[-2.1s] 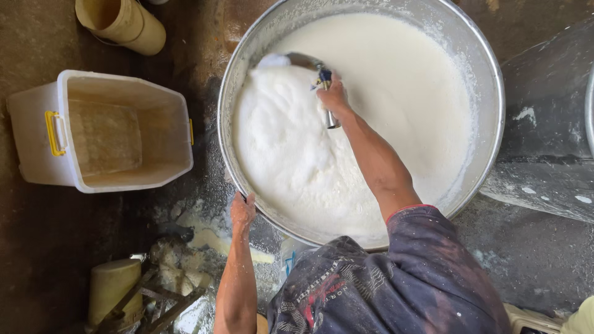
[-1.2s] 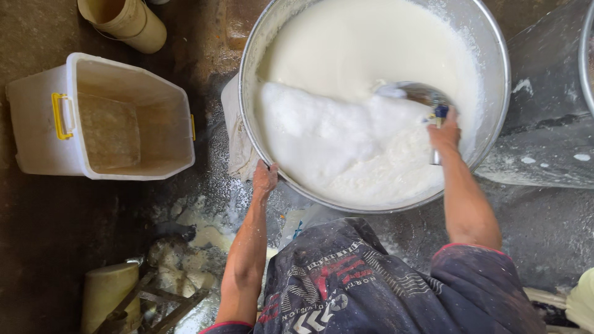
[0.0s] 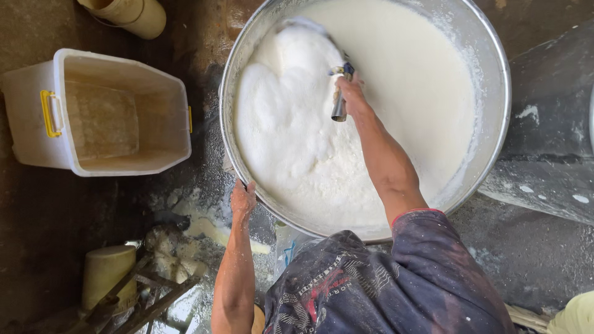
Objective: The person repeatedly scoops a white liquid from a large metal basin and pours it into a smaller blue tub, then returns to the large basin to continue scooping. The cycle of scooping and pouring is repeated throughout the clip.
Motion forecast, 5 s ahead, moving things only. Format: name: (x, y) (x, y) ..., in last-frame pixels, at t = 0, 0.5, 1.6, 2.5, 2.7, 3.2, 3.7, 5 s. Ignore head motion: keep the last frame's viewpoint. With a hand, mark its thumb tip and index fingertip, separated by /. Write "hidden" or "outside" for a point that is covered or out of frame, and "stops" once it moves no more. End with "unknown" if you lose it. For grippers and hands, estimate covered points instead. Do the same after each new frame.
metal wok-shaped scoop with tube handle: (316, 56) (334, 93) (365, 165) outside outside outside outside outside
left hand: (252, 185)/(246, 182) (248, 178)/(239, 177) (263, 158)/(264, 158) outside outside outside outside (342, 270)/(348, 275)
right hand: (337, 81)/(341, 78) (351, 110)/(359, 85) (373, 189)/(396, 174) outside outside outside outside outside

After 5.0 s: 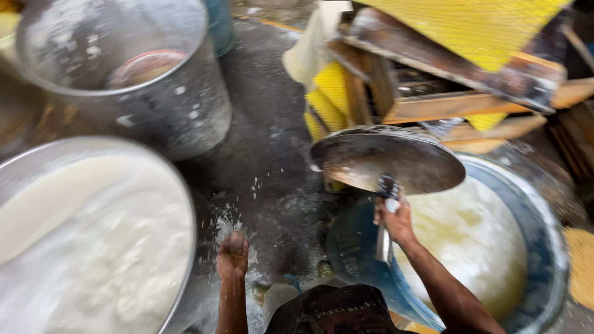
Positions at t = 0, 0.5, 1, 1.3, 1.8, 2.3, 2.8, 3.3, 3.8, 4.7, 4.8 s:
metal wok-shaped scoop with tube handle: (388, 163) (487, 226) (466, 203) (403, 186) (244, 216) (168, 182) (477, 185) (469, 238) (445, 201) (214, 217) (200, 217)
left hand: (221, 241)/(226, 235) (378, 231)/(368, 230) (354, 222)/(349, 221) (270, 234)/(275, 232) (169, 292)/(178, 281) (164, 273)/(170, 270) (368, 223)/(362, 215) (392, 244)/(384, 230) (343, 224)/(326, 213) outside outside
right hand: (379, 204)/(380, 201) (471, 256)/(477, 264) (472, 241)/(473, 245) (430, 234)/(424, 238) (283, 247)/(291, 253) (227, 207)/(226, 194) (465, 230)/(469, 229) (461, 266)/(455, 266) (458, 247)/(450, 254) (254, 237)/(258, 240) (241, 234)/(245, 237)

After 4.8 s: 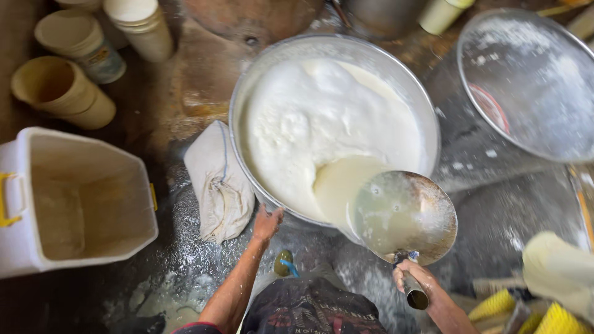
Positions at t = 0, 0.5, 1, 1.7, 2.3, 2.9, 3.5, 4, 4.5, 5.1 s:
metal wok-shaped scoop with tube handle: (405, 219) (421, 98) (342, 80) (308, 106) (374, 121) (385, 123) (319, 80) (296, 115) (346, 124) (401, 130)
left hand: (283, 210)/(264, 203) (296, 224)/(271, 215) (295, 203)/(270, 199) (301, 209)/(276, 206) (301, 206)/(275, 199) (300, 208)/(273, 203) (313, 203)/(288, 198) (312, 208)/(288, 204) (306, 203)/(281, 198) (302, 203)/(277, 195)
right hand: (402, 266)/(400, 271) (429, 146)/(439, 134) (350, 102)/(351, 103) (324, 118)/(326, 95) (388, 142)/(396, 113) (393, 150)/(394, 153) (338, 99)/(339, 95) (316, 128)/(314, 102) (366, 142)/(366, 115) (411, 168)/(416, 160)

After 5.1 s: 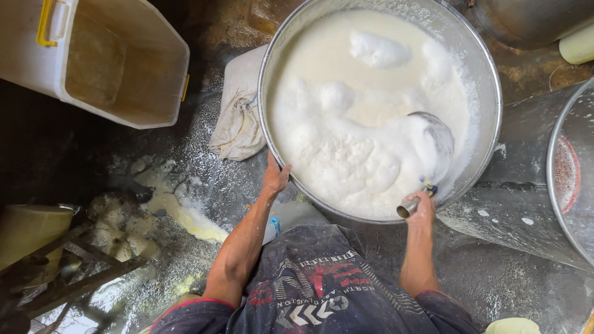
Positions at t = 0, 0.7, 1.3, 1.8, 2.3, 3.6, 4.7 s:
metal wok-shaped scoop with tube handle: (428, 150) (379, 60) (339, 84) (381, 120) (418, 144) (333, 79) (407, 151)
right hand: (412, 192)/(423, 187) (381, 94)/(382, 95) (354, 106)/(363, 78) (388, 147)/(405, 122) (416, 185)/(435, 179) (347, 103)/(359, 73) (406, 189)/(416, 184)

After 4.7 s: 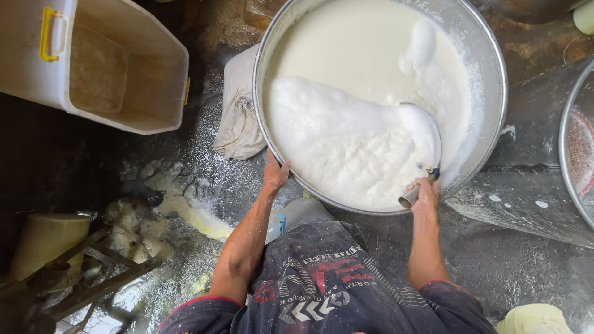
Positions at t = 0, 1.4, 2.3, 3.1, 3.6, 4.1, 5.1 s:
metal wok-shaped scoop with tube handle: (416, 141) (354, 78) (417, 127) (360, 45) (348, 67) (400, 93) (391, 100)
left hand: (288, 163)/(271, 144) (295, 172)/(274, 157) (289, 152)/(272, 136) (291, 164)/(275, 149) (293, 163)/(277, 148) (282, 145)/(265, 139) (282, 140)/(277, 145)
right hand: (416, 180)/(427, 175) (371, 100)/(378, 70) (419, 163)/(433, 159) (368, 79)/(373, 75) (365, 91)/(368, 62) (412, 123)/(427, 93) (385, 133)/(400, 131)

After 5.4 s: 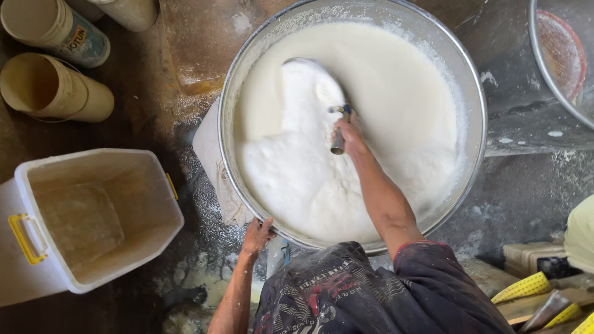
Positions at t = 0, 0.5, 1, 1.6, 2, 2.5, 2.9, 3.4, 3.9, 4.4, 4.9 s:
metal wok-shaped scoop with tube handle: (317, 91) (281, 123) (340, 129) (382, 146) (368, 164) (401, 226) outside outside outside outside (411, 258)
left hand: (271, 218)/(271, 221) (258, 218)/(262, 221) (252, 210)/(251, 214) (264, 200)/(265, 206) (272, 186)/(273, 196) (320, 252)/(313, 244) (402, 332)/(398, 314) outside outside (340, 246)/(338, 246) (326, 221)/(335, 226)
right hand: (336, 124)/(343, 114) (311, 137)/(303, 107) (369, 145)/(359, 117) (392, 170)/(408, 143) (375, 190)/(394, 167) (410, 320)/(440, 288) outside outside outside outside (401, 307)/(401, 320)

